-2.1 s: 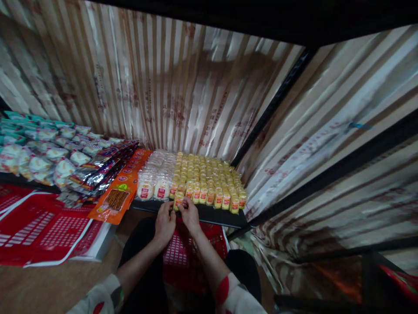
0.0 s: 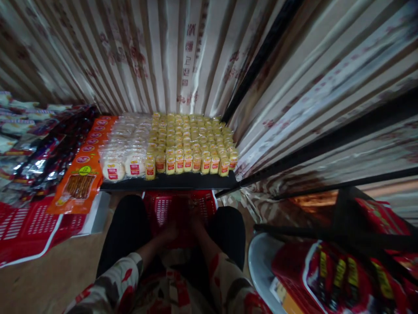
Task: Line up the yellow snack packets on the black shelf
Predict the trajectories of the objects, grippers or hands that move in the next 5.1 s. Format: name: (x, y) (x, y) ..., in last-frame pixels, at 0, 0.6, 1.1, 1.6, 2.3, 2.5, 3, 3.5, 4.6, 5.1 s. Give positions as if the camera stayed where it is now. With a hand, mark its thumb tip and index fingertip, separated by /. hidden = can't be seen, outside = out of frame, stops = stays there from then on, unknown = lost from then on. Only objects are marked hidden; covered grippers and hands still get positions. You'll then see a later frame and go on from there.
yellow snack packet: hidden hidden (182, 209) (173, 206) (163, 174) (162, 171) stops
left hand: (180, 229)/(182, 230) (181, 225)/(184, 219) (179, 218)/(180, 216) (166, 208)/(167, 200) (153, 184)/(154, 173) (154, 187)/(158, 177) (152, 183)/(158, 176) (150, 180)/(151, 170) (174, 225)/(180, 224) (177, 229)/(179, 232)

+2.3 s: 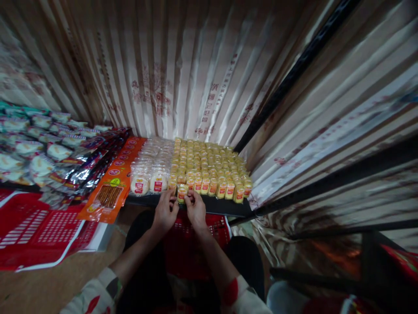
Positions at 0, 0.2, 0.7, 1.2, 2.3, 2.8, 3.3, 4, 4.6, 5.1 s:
yellow snack packet: hidden hidden hidden hidden hidden hidden hidden (198, 239) (194, 209) (190, 192)
left hand: (175, 202)/(177, 192) (174, 205)/(178, 196) (172, 202)/(177, 195) (170, 198)/(172, 189) (185, 251)/(191, 251) (187, 257)/(189, 261) (189, 252)/(193, 251) (195, 248)/(194, 240) (190, 218)/(189, 210) (184, 208)/(188, 200)
right hand: (186, 196)/(186, 193) (186, 193)/(186, 191) (183, 198)/(182, 196) (181, 196)/(180, 193) (200, 251)/(197, 242) (200, 253)/(194, 246) unknown

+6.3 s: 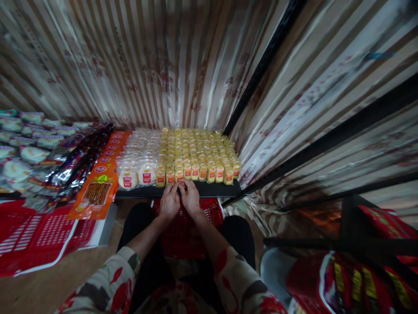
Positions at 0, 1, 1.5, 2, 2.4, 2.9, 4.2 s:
yellow snack packet: hidden hidden hidden hidden hidden (191, 216) (189, 176)
left hand: (175, 194)/(179, 183) (180, 212)/(186, 208) unknown
right hand: (182, 186)/(179, 183) (195, 212)/(192, 211) (196, 233)/(194, 229) (196, 231)/(195, 227) (193, 224)/(191, 220) (193, 220)/(189, 216) (190, 184)/(190, 182)

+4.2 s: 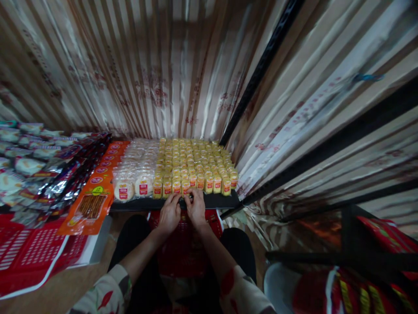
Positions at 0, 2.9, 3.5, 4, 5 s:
yellow snack packet: hidden hidden (187, 222) (198, 197) (194, 184)
left hand: (177, 205)/(182, 195) (189, 229)/(190, 227) (186, 219)/(187, 214) (191, 204)/(194, 195) (184, 201)/(191, 191)
right hand: (187, 195)/(186, 193) (195, 235)/(193, 234) (188, 232)/(190, 223) (197, 205)/(201, 197) (195, 190)/(197, 190)

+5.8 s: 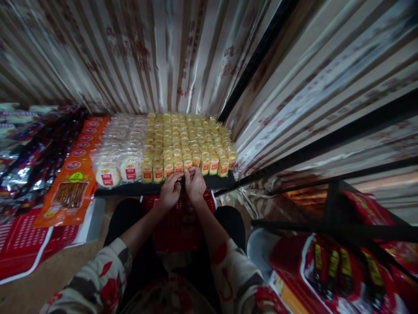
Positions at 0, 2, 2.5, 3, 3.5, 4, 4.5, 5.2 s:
yellow snack packet: hidden hidden (183, 208) (190, 211) (197, 201) (201, 171) stops
left hand: (176, 185)/(184, 175) (178, 212)/(178, 213) (177, 216)/(178, 206) (186, 207)/(185, 204) (196, 197)/(194, 193) (190, 184)/(195, 178) (187, 182)/(193, 176) (186, 181)/(192, 175)

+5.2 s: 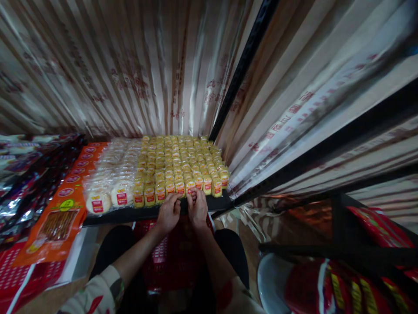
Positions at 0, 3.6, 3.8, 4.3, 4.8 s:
yellow snack packet: hidden (180, 241) (180, 239) (194, 225) (203, 194)
left hand: (178, 203)/(184, 196) (174, 232)/(174, 233) (177, 230)/(176, 232) (191, 219)/(192, 215) (196, 204)/(200, 193)

